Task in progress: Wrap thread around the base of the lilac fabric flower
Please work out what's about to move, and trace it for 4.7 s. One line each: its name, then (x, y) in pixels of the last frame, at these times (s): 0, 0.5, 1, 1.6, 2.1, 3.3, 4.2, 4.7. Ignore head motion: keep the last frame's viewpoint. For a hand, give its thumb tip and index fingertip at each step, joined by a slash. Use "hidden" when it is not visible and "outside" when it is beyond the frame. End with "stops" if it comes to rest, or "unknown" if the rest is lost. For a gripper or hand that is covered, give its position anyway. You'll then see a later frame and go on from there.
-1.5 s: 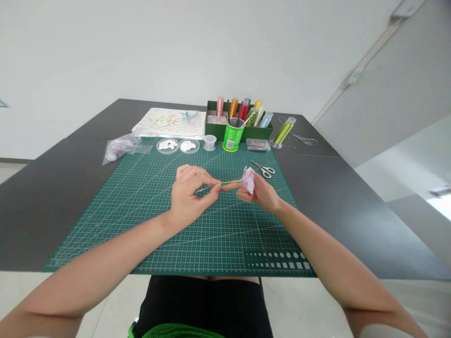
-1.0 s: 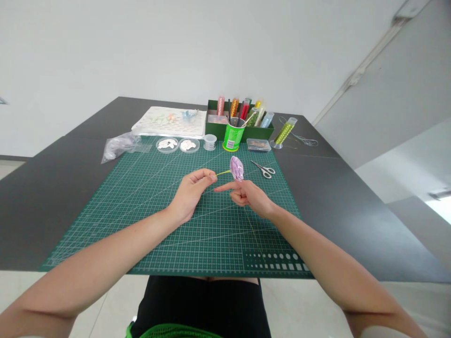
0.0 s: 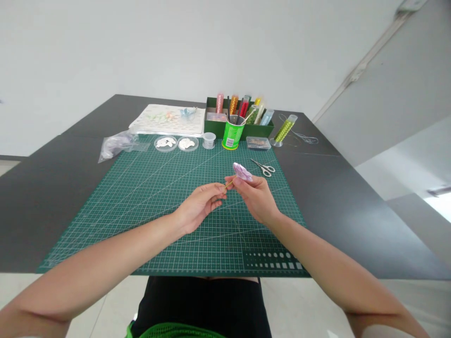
lilac fabric flower with green thread-wrapped stem: (241, 173) (238, 168) (237, 169) (242, 173) (241, 172) (252, 183) (239, 168) (255, 209)
left hand: (228, 189)/(225, 191) (227, 187)/(227, 189) (228, 188)/(228, 190) (219, 186)/(219, 191) (218, 187)/(220, 192) (221, 188)/(221, 194) (215, 179)/(215, 184) (229, 201)/(230, 203)
right hand: (232, 180)/(230, 185) (231, 182)/(227, 180) (229, 182)/(229, 187) (232, 178)/(229, 181) (232, 178)/(232, 182) (228, 194)/(233, 186) (228, 198)/(217, 201) (250, 172)/(240, 172)

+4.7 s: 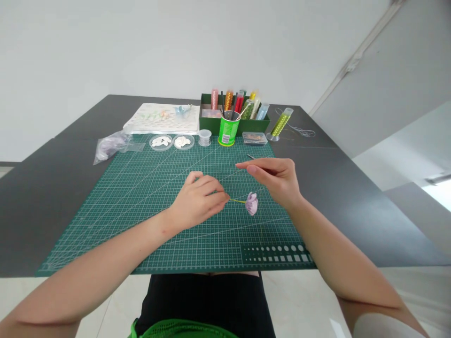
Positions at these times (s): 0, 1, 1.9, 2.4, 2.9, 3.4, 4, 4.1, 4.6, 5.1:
lilac fabric flower with green thread-wrapped stem: (251, 204) (224, 154) (246, 199) (250, 188) (243, 173) (239, 167) (235, 162) (235, 163) (233, 164) (231, 163)
left hand: (225, 198)/(226, 200) (199, 166)/(198, 172) (220, 199)/(219, 204) (220, 192)/(222, 197) (220, 186)/(221, 191) (219, 182)/(216, 186) (221, 181)/(216, 185) (221, 180)/(216, 185) (222, 181)/(225, 185) (223, 183)/(221, 188)
right hand: (244, 167)/(235, 168) (223, 190)/(218, 194) (244, 160)/(229, 166) (239, 159)/(225, 173) (235, 161)/(225, 180) (236, 166)/(235, 161) (224, 177)/(220, 177) (225, 177)/(221, 178) stops

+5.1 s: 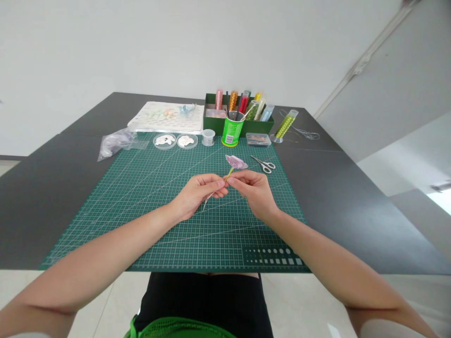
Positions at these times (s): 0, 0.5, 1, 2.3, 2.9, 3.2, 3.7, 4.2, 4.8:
lilac fabric flower with green thread-wrapped stem: (235, 163) (227, 156) (242, 188) (244, 176) (232, 168) (239, 188) (248, 198) (237, 168) (229, 160)
left hand: (227, 183)/(224, 188) (218, 173)/(217, 177) (222, 186)/(220, 188) (219, 177)/(219, 181) (211, 172)/(213, 174) (220, 184)/(221, 186) (228, 191)/(228, 193) (213, 175)/(215, 176) (211, 172)/(212, 175)
right hand: (226, 179)/(225, 181) (226, 190)/(223, 192) (236, 182)/(230, 182) (229, 184)/(225, 187) (243, 198)/(236, 202) (254, 170)/(235, 175) (245, 158)/(231, 155) (229, 186)/(221, 191) (234, 191)/(225, 204)

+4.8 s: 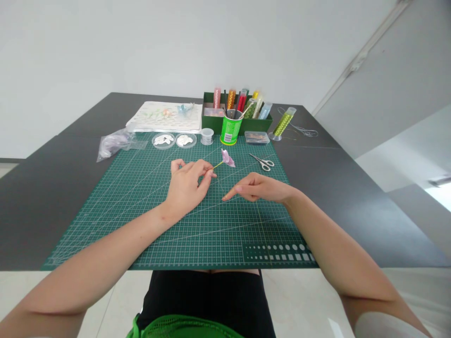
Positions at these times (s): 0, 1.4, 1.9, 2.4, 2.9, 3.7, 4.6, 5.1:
lilac fabric flower with green thread-wrapped stem: (228, 159) (232, 169) (248, 197) (240, 171) (233, 165) (252, 196) (235, 167) (234, 168)
left hand: (210, 170)/(211, 173) (214, 177)/(216, 182) (226, 190)/(228, 193) (214, 174)/(216, 178) (210, 170)/(212, 174) (227, 191)/(230, 193) (217, 173)/(217, 178) (217, 174)/(217, 181)
right hand: (233, 189)/(225, 202) (233, 176)/(224, 182) (242, 159)/(234, 159) (227, 179)/(225, 183) (234, 204)/(227, 206) (245, 166)/(234, 166) (238, 160)/(240, 168) (221, 183)/(209, 172)

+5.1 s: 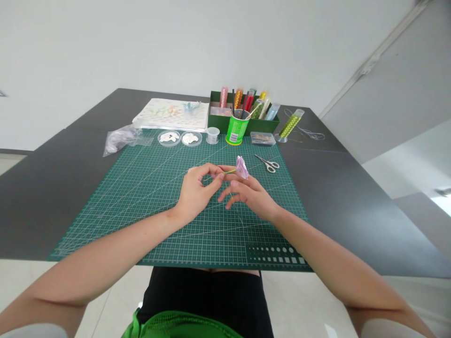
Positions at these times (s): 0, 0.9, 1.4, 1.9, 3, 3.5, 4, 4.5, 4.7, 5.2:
lilac fabric flower with green thread-wrapped stem: (241, 168) (248, 160) (243, 163) (239, 161) (243, 176) (254, 198) (245, 173) (237, 165) (235, 161) (233, 163)
left hand: (223, 174)/(223, 180) (234, 182)/(237, 183) (233, 179)/(237, 177) (232, 178)/(230, 181) (230, 186)/(228, 189) (235, 195)/(231, 199) (226, 180)/(223, 185) (219, 173)/(218, 179) (219, 172)/(219, 176) (218, 172)/(218, 175)
right hand: (228, 183)/(215, 171) (239, 170)/(238, 173) (235, 174)/(234, 177) (233, 175)/(232, 177) (242, 189)/(234, 187) (243, 173)/(234, 171) (236, 186)/(238, 192) (236, 195)/(231, 198) (237, 201)/(231, 202) (244, 212)/(237, 214)

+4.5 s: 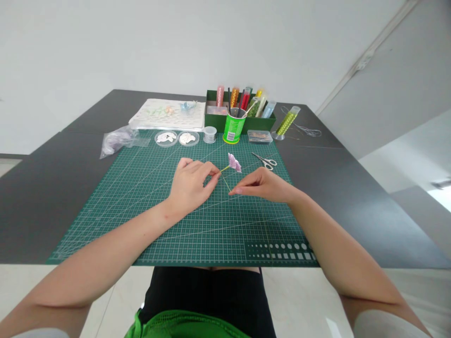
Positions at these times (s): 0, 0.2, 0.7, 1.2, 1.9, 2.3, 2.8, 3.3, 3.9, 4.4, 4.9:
lilac fabric flower with green thread-wrapped stem: (233, 163) (232, 160) (230, 162) (234, 177) (240, 190) (244, 194) (243, 192) (246, 186) (232, 164) (235, 175) (241, 188)
left hand: (216, 172)/(215, 177) (216, 171)/(216, 175) (215, 171)/(215, 174) (217, 179)/(218, 184) (221, 184)/(220, 190) (226, 187)/(224, 194) (228, 189)/(224, 195) (227, 185)/(227, 189) (214, 167)/(214, 171) (216, 174)/(216, 181) (222, 184)/(221, 191)
right hand: (233, 193)/(228, 196) (234, 198)/(229, 200) (241, 210)/(235, 211) (242, 193)/(231, 190) (256, 163)/(232, 159) (253, 157)/(231, 157) (250, 157)/(231, 156) unknown

